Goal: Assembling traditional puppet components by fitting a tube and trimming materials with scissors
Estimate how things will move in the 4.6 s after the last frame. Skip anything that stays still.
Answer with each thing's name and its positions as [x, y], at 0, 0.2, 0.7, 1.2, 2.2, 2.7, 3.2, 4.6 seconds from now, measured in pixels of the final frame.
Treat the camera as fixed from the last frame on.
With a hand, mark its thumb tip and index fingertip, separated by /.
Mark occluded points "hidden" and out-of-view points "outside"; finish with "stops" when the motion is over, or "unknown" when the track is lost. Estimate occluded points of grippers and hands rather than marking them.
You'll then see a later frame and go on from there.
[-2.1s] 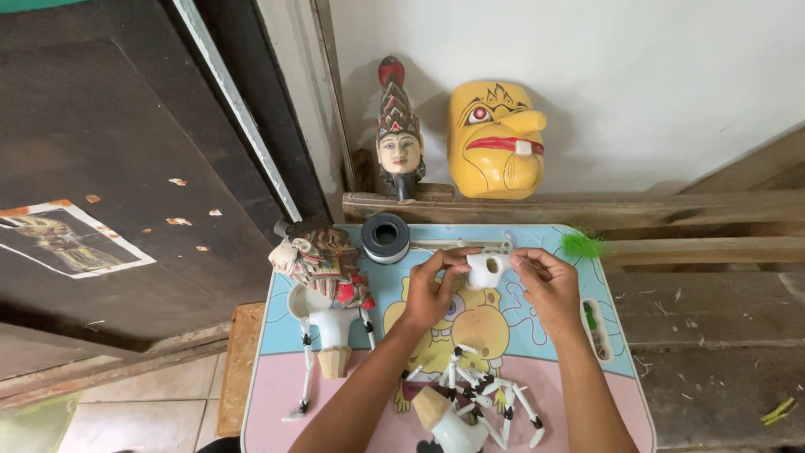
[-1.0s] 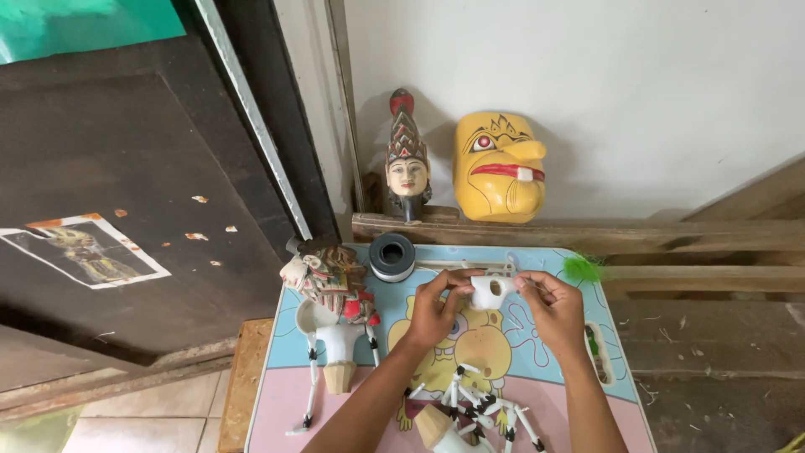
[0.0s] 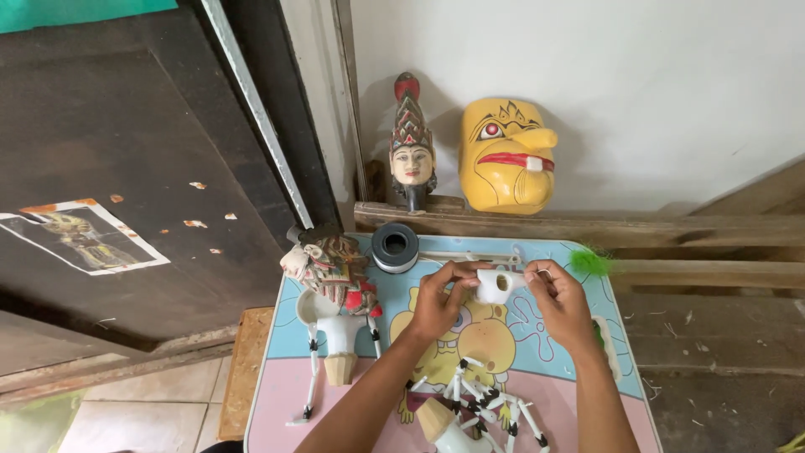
white puppet torso with wooden base: [497, 286] [496, 287] [494, 288] [496, 288] [490, 297] [491, 300] [485, 298] [477, 298]
left hand: [478, 276]/[476, 281] [479, 276]/[476, 280] [479, 278]/[477, 282] [482, 279]/[480, 283] [472, 268]/[471, 272] [468, 267]/[474, 273] [473, 270]/[478, 257] [482, 265]/[484, 261]
right hand: [531, 279]/[523, 279] [528, 279]/[520, 278] [509, 279]/[504, 275] [504, 285]/[510, 266] [528, 273]/[519, 276] [507, 277]/[501, 279] [493, 275]/[492, 272] [481, 278]/[478, 276]

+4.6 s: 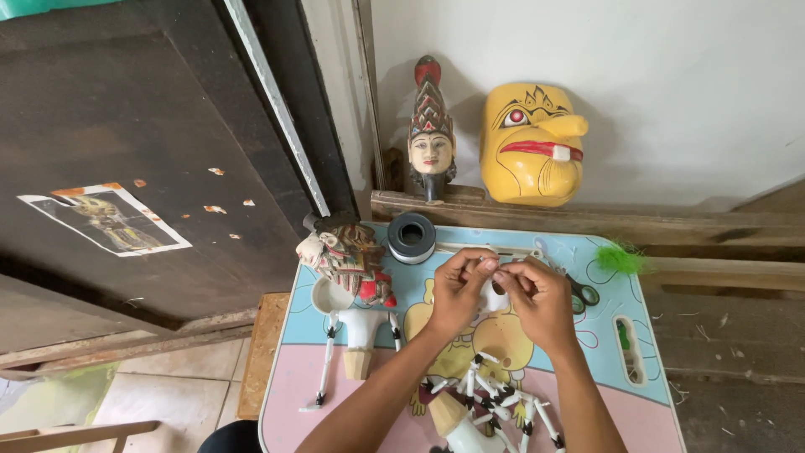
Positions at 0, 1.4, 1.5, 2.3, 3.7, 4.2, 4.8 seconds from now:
white puppet torso with wooden base: [494, 294] [506, 284] [506, 284] [511, 284] [504, 283] [503, 298] [497, 307]
left hand: [501, 260]/[503, 257] [503, 282]/[505, 271] [502, 282]/[504, 271] [498, 275]/[507, 262] [476, 263]/[490, 270] [483, 268]/[492, 276] [502, 277]/[499, 284]
right hand: [499, 273]/[497, 272] [522, 263]/[521, 265] [523, 264]/[521, 267] [535, 262]/[531, 265] [550, 256]/[539, 264] [550, 257]/[541, 264] [507, 281]/[503, 280]

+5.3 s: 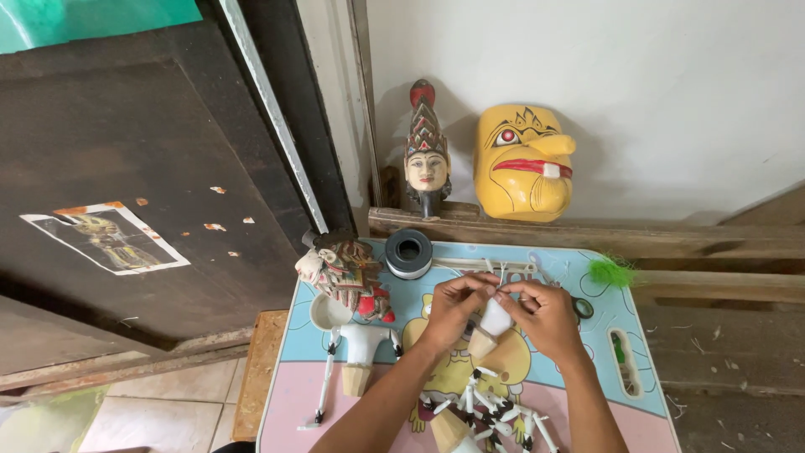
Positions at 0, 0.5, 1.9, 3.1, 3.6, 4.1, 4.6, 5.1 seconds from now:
jointed white and black puppet arm: [488, 268] [488, 268] [483, 269] [480, 269] [428, 306] stops
left hand: [495, 289]/[493, 294] [497, 290]/[492, 295] [476, 273]/[474, 280] [474, 277]/[473, 284] [494, 285]/[489, 291] [502, 294]/[499, 299] [484, 281]/[478, 283] [497, 290]/[501, 277]
right hand: [502, 298]/[501, 295] [497, 296]/[493, 294] [509, 309]/[499, 289] [517, 295]/[516, 303] [506, 288]/[512, 267] [504, 291]/[502, 286] [506, 280]/[502, 278] [495, 293]/[493, 287]

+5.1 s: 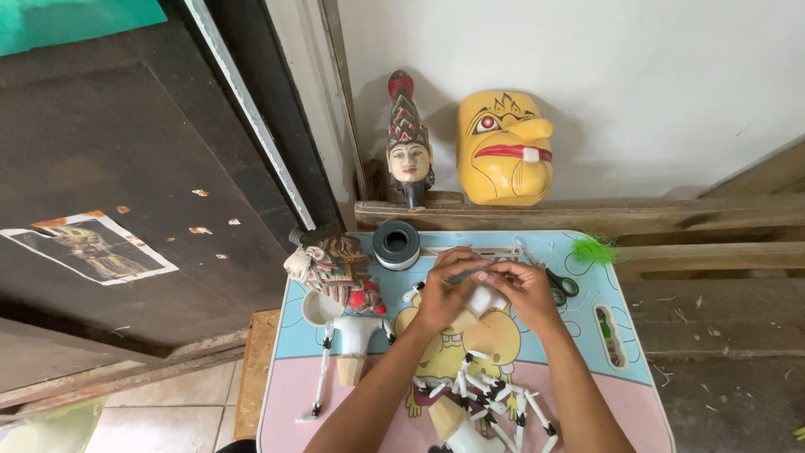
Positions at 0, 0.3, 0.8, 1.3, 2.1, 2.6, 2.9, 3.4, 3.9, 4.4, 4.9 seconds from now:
left hand: [485, 275]/[488, 262] [486, 276]/[490, 262] [485, 280]/[484, 272] [481, 270]/[479, 264] [469, 261]/[471, 261] [473, 263]/[473, 262] [476, 270]/[478, 270] [463, 261]/[466, 260] [471, 266]/[471, 265] [477, 271]/[480, 271] [480, 271]/[479, 270]

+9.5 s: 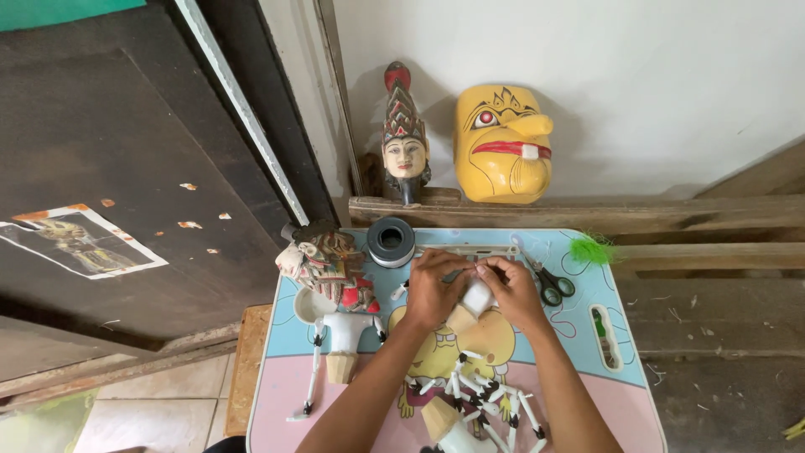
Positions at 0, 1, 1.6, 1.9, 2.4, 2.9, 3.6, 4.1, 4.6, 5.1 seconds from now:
white puppet torso with wooden base: [473, 303] [472, 309] [474, 308] [473, 307] [475, 310] [474, 309] [482, 300] [489, 298] [500, 303] [489, 314]
left hand: [473, 270]/[474, 266] [465, 264]/[466, 265] [470, 279]/[465, 243] [474, 274]/[478, 260] [466, 268]/[464, 268] [453, 268]/[467, 249] [468, 267]/[473, 263] [468, 267]/[473, 266] [436, 253]/[441, 259] [467, 269]/[472, 273]
right hand: [480, 267]/[472, 268] [476, 271]/[472, 265] [479, 268]/[473, 264] [477, 271]/[473, 267] [476, 272]/[471, 269] [485, 263]/[480, 261] [511, 254]/[506, 254] [521, 251]/[515, 251] [510, 257]/[503, 254] [468, 277]/[467, 254]

